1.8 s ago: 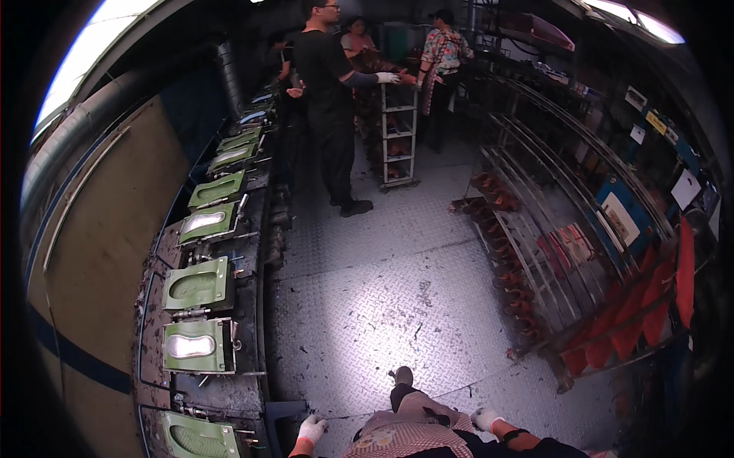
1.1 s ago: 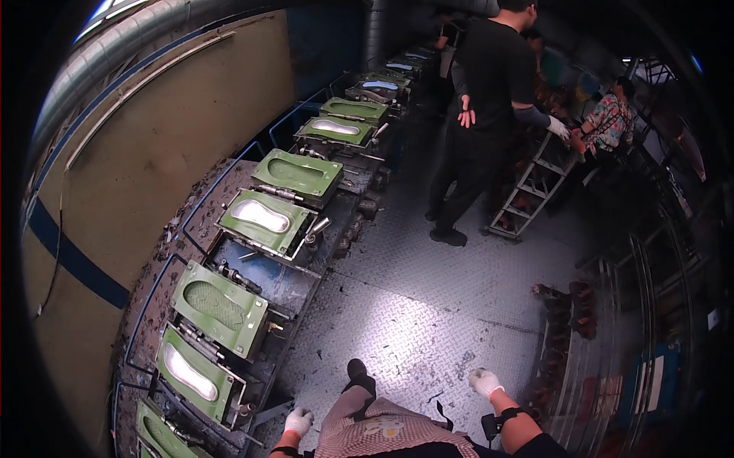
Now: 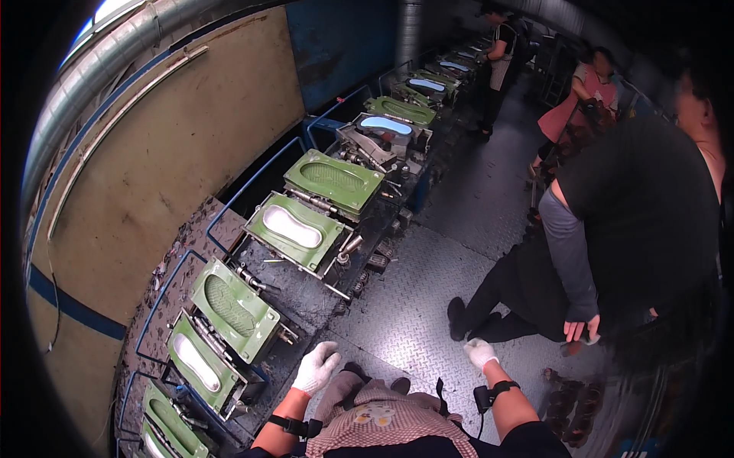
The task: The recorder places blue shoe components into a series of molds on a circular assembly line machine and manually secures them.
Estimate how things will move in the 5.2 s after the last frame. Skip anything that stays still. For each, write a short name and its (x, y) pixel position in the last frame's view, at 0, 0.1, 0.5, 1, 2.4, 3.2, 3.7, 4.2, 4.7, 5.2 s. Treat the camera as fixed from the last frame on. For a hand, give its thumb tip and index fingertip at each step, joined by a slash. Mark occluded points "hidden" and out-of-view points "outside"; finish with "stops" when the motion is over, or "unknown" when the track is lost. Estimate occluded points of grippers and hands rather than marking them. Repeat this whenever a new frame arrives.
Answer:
blue insole on black shoe upper: (387, 125) (387, 125) (387, 125) (391, 123) (394, 121) (389, 131) (391, 139) (388, 144) (388, 142) (387, 165)
hinged metal mold frame with lever: (367, 147) (367, 147) (367, 147) (367, 147) (385, 148) (382, 148) (382, 148) (382, 148) (380, 153) (387, 154)
left hand: (337, 356)/(334, 347) (351, 337)/(346, 325) (382, 252)/(372, 236) (400, 198)/(386, 190) (420, 154)/(396, 170) (413, 145)/(407, 142) (420, 151)/(413, 139) (417, 149)/(413, 140) (421, 143)/(411, 133) (360, 185)/(368, 189)
right hand: (465, 346)/(468, 346) (458, 324)/(460, 324) (425, 224)/(431, 222) (391, 143)/(393, 136) (379, 120)/(370, 113) (414, 137)/(412, 138) (374, 137)/(369, 134) (402, 127)/(398, 127) (451, 154)/(450, 155) (443, 144)/(439, 147)

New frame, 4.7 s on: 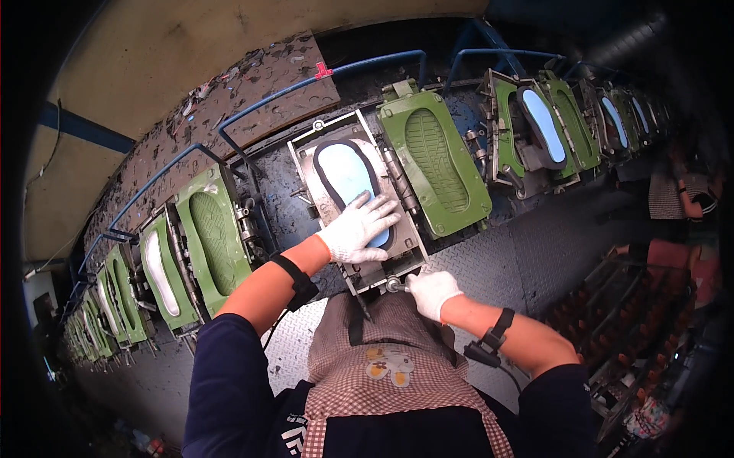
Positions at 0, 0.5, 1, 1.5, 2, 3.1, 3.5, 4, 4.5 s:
hinged green mold frame with lever: (505, 131) (505, 131) (505, 131) (505, 131) (505, 131) (505, 131) (506, 127) (515, 143) (529, 135)
left hand: (385, 251)/(396, 212) (279, 223)/(302, 219) (379, 248)/(371, 228) (381, 245)/(373, 226) (377, 247)/(371, 227) (362, 160)/(342, 146) (506, 162)/(485, 149) (539, 188)/(512, 176) (549, 173)/(547, 153)
right hand: (421, 294)/(421, 289) (409, 289)/(409, 277) (384, 217)/(389, 216) (386, 228)/(390, 225) (384, 238)/(388, 231) (532, 153)/(531, 144) (519, 113)/(515, 104) (540, 101)/(532, 95) (554, 165)/(548, 146)

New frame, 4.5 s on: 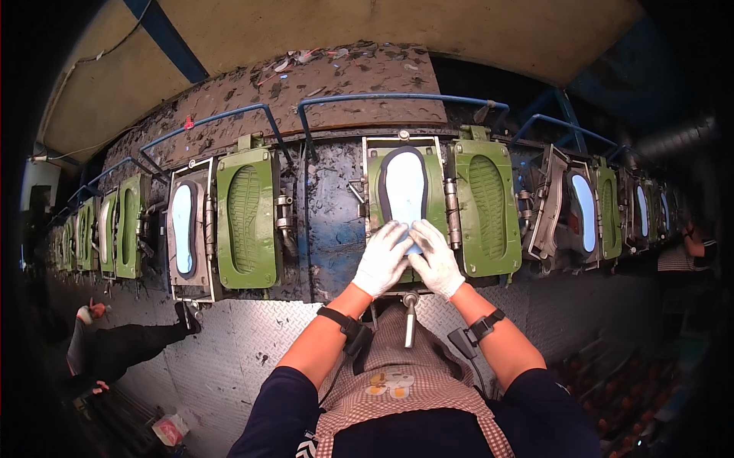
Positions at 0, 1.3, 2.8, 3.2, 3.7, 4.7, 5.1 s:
blue insole on black shoe upper: (405, 200) (413, 212) (407, 216) (405, 215) (398, 213) (446, 201) (446, 201)
hinged green mold frame with lever: (376, 206) (376, 206) (386, 216) (395, 207) stops
hinged metal mold frame with lever: (549, 206) (549, 206) (549, 206) (549, 206) (549, 206) (579, 216) (595, 209)
left hand: (410, 259)/(407, 233) (408, 274)/(422, 256) (336, 232)/(334, 226) (425, 176)/(421, 161) (428, 175)/(421, 163) (574, 264)/(544, 239) (573, 257)/(580, 243)
right hand: (412, 251)/(416, 225) (395, 172)/(404, 167) (465, 298)/(469, 289) (520, 290)/(521, 282) (567, 208)/(568, 207) (575, 198)/(579, 183) (584, 264)/(583, 245)

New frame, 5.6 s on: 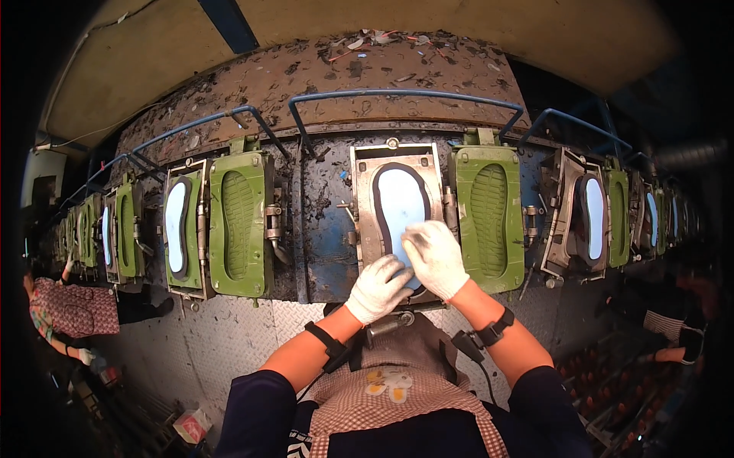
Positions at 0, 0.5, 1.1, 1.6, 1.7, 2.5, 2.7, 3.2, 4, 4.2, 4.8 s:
hinged metal mold frame with lever: (561, 213) (561, 213) (561, 213) (561, 213) (561, 213) (561, 213) (561, 213) (572, 219) (607, 219) stops
left hand: (407, 292)/(410, 271) (420, 287)/(430, 275) (409, 298)/(438, 260) (318, 246)/(324, 254) (317, 248)/(319, 250) (516, 301)/(526, 276) (566, 296)/(574, 269) (555, 266)/(532, 244) (587, 254)/(589, 244) (585, 259)/(585, 249) (582, 266)/(590, 251)
right hand: (408, 242)/(408, 233) (411, 193)/(422, 170) (418, 331)/(423, 330) (416, 323)/(419, 316) (425, 299)/(425, 293) (573, 216)/(573, 212) (565, 204)/(571, 194) (577, 203)/(575, 199) (592, 251)/(589, 243) (589, 253)/(587, 250) (597, 237)/(596, 226)

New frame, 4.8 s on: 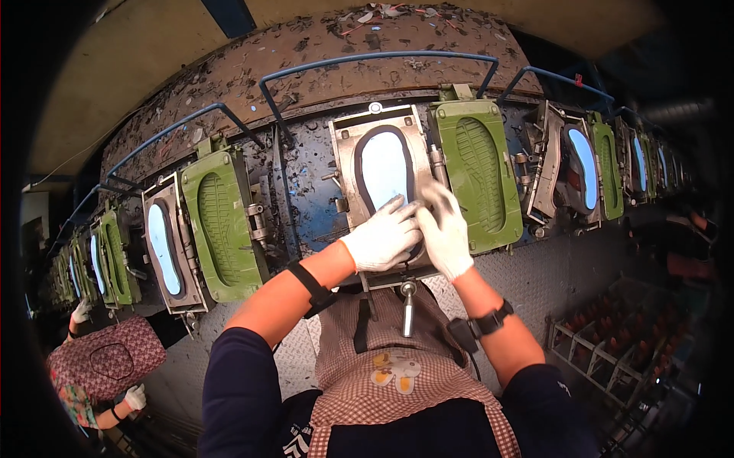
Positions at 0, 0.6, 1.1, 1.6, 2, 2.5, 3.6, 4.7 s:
blue insole on black shoe upper: (584, 168) (584, 168) (584, 168) (581, 172) (612, 176) (602, 170) (593, 172) (587, 176)
hinged metal mold frame with lever: (351, 197) (349, 206) (382, 196) stops
hinged metal mold frame with lever: (547, 164) (547, 164) (547, 164) (548, 163) (561, 175) (569, 170) (545, 179) (581, 178)
left hand: (405, 257)/(420, 234) (289, 165)/(305, 168) (321, 205)/(309, 196) (534, 205)/(509, 188) (571, 225)/(539, 202) (583, 206)/(586, 198) (586, 218)/(596, 206) (521, 202)/(510, 196)
right hand: (415, 216)/(422, 196) (424, 291)/(424, 287) (563, 218)/(568, 208) (569, 151)/(568, 150) (625, 142)/(622, 128) (591, 209)/(587, 199) (589, 252)/(576, 257) (560, 141)/(557, 140)

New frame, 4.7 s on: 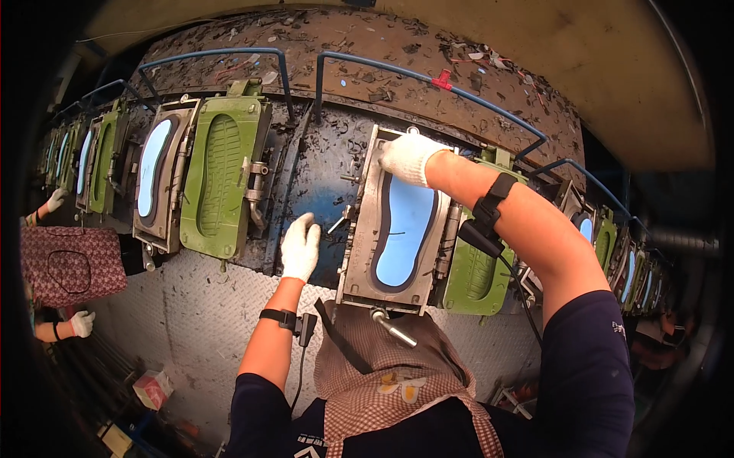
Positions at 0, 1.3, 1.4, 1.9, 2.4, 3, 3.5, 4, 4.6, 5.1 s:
blue insole on black shoe upper: (585, 232) (578, 259) (586, 262) (569, 253) (561, 251) (553, 247) (542, 246) (536, 244) (578, 255) (584, 258)
hinged metal mold frame with lever: hidden (550, 249) (547, 247) (557, 252) (553, 246) (553, 246) (542, 245) (550, 248) (587, 258) (587, 258)
left hand: (316, 226)/(310, 215) (538, 304)/(520, 272) (541, 301)/(520, 267) (548, 293)/(561, 262) (557, 292)/(563, 283) (553, 296)/(569, 285) (561, 308)/(572, 281) (505, 223)/(510, 230) (582, 231)/(581, 220) (576, 231)/(576, 213)
right hand: (402, 165)/(403, 165) (576, 236)/(571, 231) (599, 241)/(596, 229) (560, 304)/(567, 285) (568, 292)/(566, 288) (569, 220)/(573, 213) (539, 326)/(538, 332) (566, 321)/(556, 324) (595, 312)/(587, 311) (621, 268)/(621, 265)

